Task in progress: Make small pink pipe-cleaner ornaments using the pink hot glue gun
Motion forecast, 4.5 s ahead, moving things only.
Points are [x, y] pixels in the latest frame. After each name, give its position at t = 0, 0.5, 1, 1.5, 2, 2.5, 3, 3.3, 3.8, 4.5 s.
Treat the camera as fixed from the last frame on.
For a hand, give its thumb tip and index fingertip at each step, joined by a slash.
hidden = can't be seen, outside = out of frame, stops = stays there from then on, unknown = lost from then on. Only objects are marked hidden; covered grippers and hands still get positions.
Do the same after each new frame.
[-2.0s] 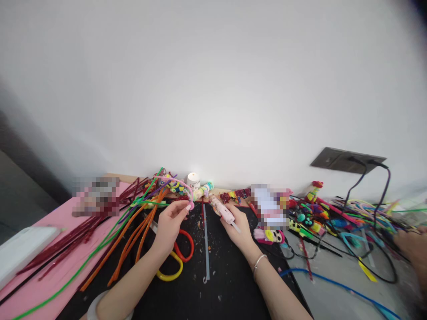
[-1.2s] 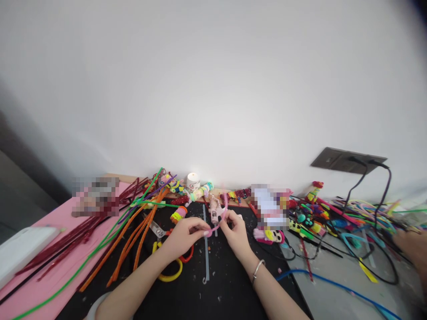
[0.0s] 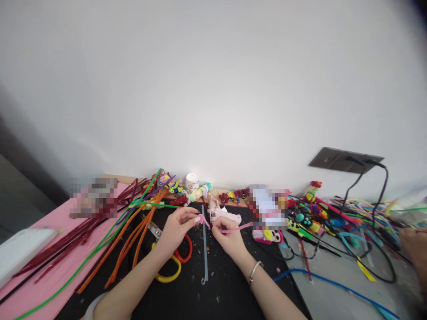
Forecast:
right hand: [212, 227]/[215, 234] [207, 229]/[205, 235] [203, 230]/[200, 237] [202, 229]/[197, 234] stops

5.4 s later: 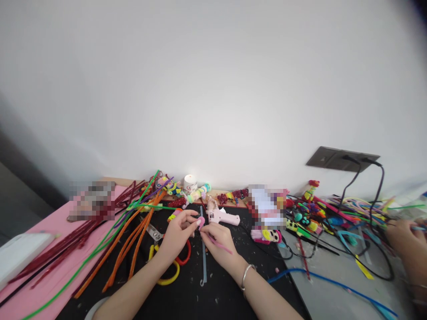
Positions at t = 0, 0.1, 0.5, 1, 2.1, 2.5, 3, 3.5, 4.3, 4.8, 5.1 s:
right hand: [201, 230]/[198, 236] [202, 229]/[198, 236] [201, 230]/[197, 235] [201, 230]/[197, 235] [202, 230]/[198, 236] [202, 230]/[197, 236] [201, 231]/[197, 235] [202, 231]/[197, 236] [201, 231]/[197, 236] [202, 230]/[197, 236] [205, 227]/[203, 228]

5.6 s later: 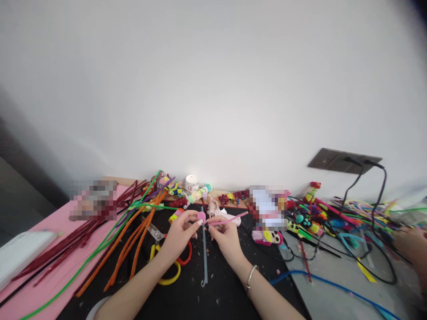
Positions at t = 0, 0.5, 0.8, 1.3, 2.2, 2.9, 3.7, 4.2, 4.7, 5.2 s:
pink hot glue gun: [220, 213] [220, 213] [220, 213] [220, 213] [220, 213] [220, 213] [218, 215] [222, 210] [230, 208] [223, 211]
pink coiled pipe cleaner: [204, 219] [204, 218] [206, 224] [207, 226] [206, 226] [209, 231] [201, 214] [199, 212] [196, 210] [195, 209]
left hand: [204, 220]/[200, 216] [202, 219]/[200, 216] [208, 226]/[203, 219] [208, 230]/[207, 221] [207, 227]/[207, 226] [209, 233]/[208, 235] [202, 219]/[199, 216] [201, 217]/[199, 213] [198, 213]/[196, 210] [196, 211]/[194, 209]
right hand: [206, 226]/[206, 223] [209, 224]/[207, 222] [212, 218]/[212, 222] [213, 218]/[212, 222] [211, 219]/[210, 222] [210, 220]/[213, 228] [228, 226]/[222, 210] [225, 216]/[223, 206] [222, 213]/[220, 212] [219, 220]/[218, 215]

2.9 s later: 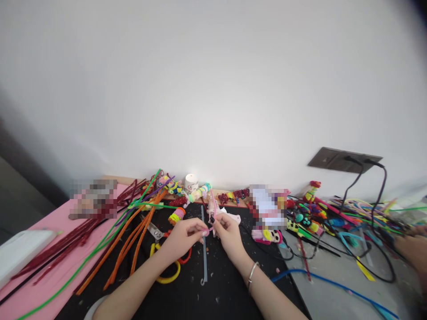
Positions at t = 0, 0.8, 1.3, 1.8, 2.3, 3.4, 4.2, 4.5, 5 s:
pink hot glue gun: [221, 212] [217, 214] [222, 209] [230, 207] [223, 210] [221, 211] stops
pink coiled pipe cleaner: [209, 230] [201, 212] [199, 211] [196, 209] stops
left hand: [209, 232]/[208, 233] [201, 218]/[199, 215] [201, 216]/[198, 212] [198, 211]/[196, 209] [196, 209]/[193, 208] [197, 211]/[195, 210] [196, 210]/[195, 209] stops
right hand: [209, 219]/[213, 227] [228, 225]/[222, 209] [225, 215]/[223, 205] [222, 212]/[220, 211] [218, 219]/[218, 214] [216, 220]/[214, 213] stops

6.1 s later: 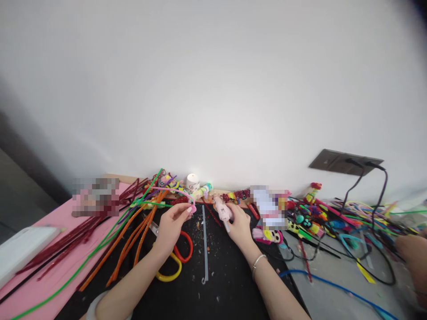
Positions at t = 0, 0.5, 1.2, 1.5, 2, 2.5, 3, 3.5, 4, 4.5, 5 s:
pink coiled pipe cleaner: [193, 205] [199, 211] [209, 228] [207, 226] [204, 222] [203, 221] [203, 221] [204, 222] stops
left hand: [194, 207]/[192, 206] [199, 213]/[198, 212] [207, 228]/[209, 229] [206, 225]/[205, 220] [203, 220]/[201, 215] [202, 217]/[199, 214] [203, 218]/[200, 215] [204, 219]/[200, 217] [206, 219]/[201, 217] stops
right hand: [225, 216]/[223, 206] [229, 218]/[223, 206] [218, 219]/[222, 229] [217, 221]/[219, 227] [215, 225]/[216, 233] [212, 228]/[209, 234] [207, 229]/[205, 235] [207, 228]/[205, 235] [207, 227]/[204, 234] stops

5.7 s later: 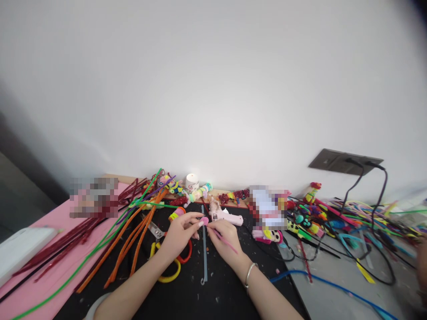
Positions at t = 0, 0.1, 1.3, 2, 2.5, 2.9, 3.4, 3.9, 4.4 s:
pink coiled pipe cleaner: [205, 221] [205, 221] [206, 221] [206, 221] [207, 221] [210, 219] [213, 216] stops
pink, yellow and orange striped ornament: [177, 213] [177, 213] [177, 213] [177, 213] [177, 213] [177, 213] [179, 212] [190, 209] [188, 211]
left hand: [207, 221]/[204, 218] [206, 222]/[204, 217] [206, 223]/[206, 213] [207, 222]/[206, 212] [206, 223]/[206, 213] [204, 221]/[206, 213] [185, 209]/[184, 203] [196, 213]/[195, 201] [191, 200]/[187, 207]
right hand: [207, 226]/[203, 230] [207, 225]/[203, 229] [211, 225]/[205, 232] [212, 226]/[206, 230] [210, 225]/[207, 227] [211, 220]/[210, 226] stops

